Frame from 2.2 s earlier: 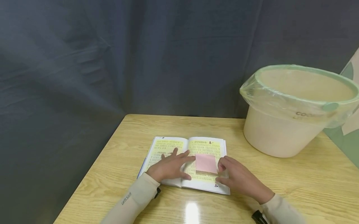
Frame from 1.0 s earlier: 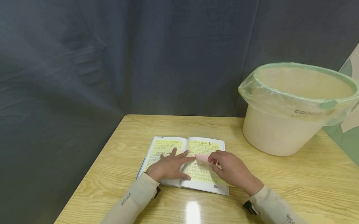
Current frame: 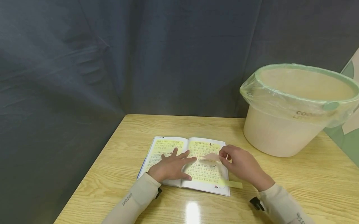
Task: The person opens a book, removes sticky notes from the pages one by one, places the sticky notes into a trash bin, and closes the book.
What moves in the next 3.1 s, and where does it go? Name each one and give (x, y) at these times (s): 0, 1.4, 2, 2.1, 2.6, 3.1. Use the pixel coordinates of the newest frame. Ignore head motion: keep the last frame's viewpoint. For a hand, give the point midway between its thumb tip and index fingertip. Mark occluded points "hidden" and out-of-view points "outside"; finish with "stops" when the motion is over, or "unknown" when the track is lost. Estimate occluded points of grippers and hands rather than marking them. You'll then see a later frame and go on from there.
pink square sticky note: (211, 157) (228, 143) (263, 123) (277, 122) hidden hidden
right hand: (224, 160) (242, 144) (282, 128) (295, 126) unknown

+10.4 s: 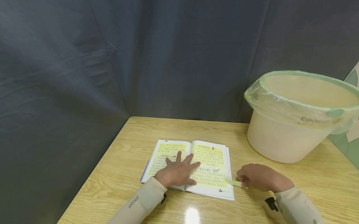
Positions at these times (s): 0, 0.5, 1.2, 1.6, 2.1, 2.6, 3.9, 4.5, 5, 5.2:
yellow sticky note strip: (236, 183) (235, 174) (235, 168) (236, 166) (241, 149) (246, 141) (277, 118) (310, 108) (306, 96) (304, 90)
right hand: (249, 185) (247, 179) (247, 171) (246, 167) (248, 151) (254, 143) (291, 125) (317, 121) unknown

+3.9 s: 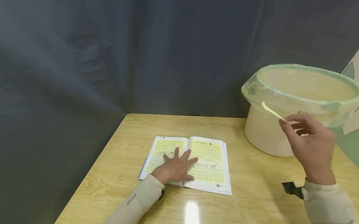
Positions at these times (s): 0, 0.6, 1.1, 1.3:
yellow sticky note strip: (274, 113) (307, 102) (303, 90) (301, 84)
right hand: (288, 120) (313, 116) unknown

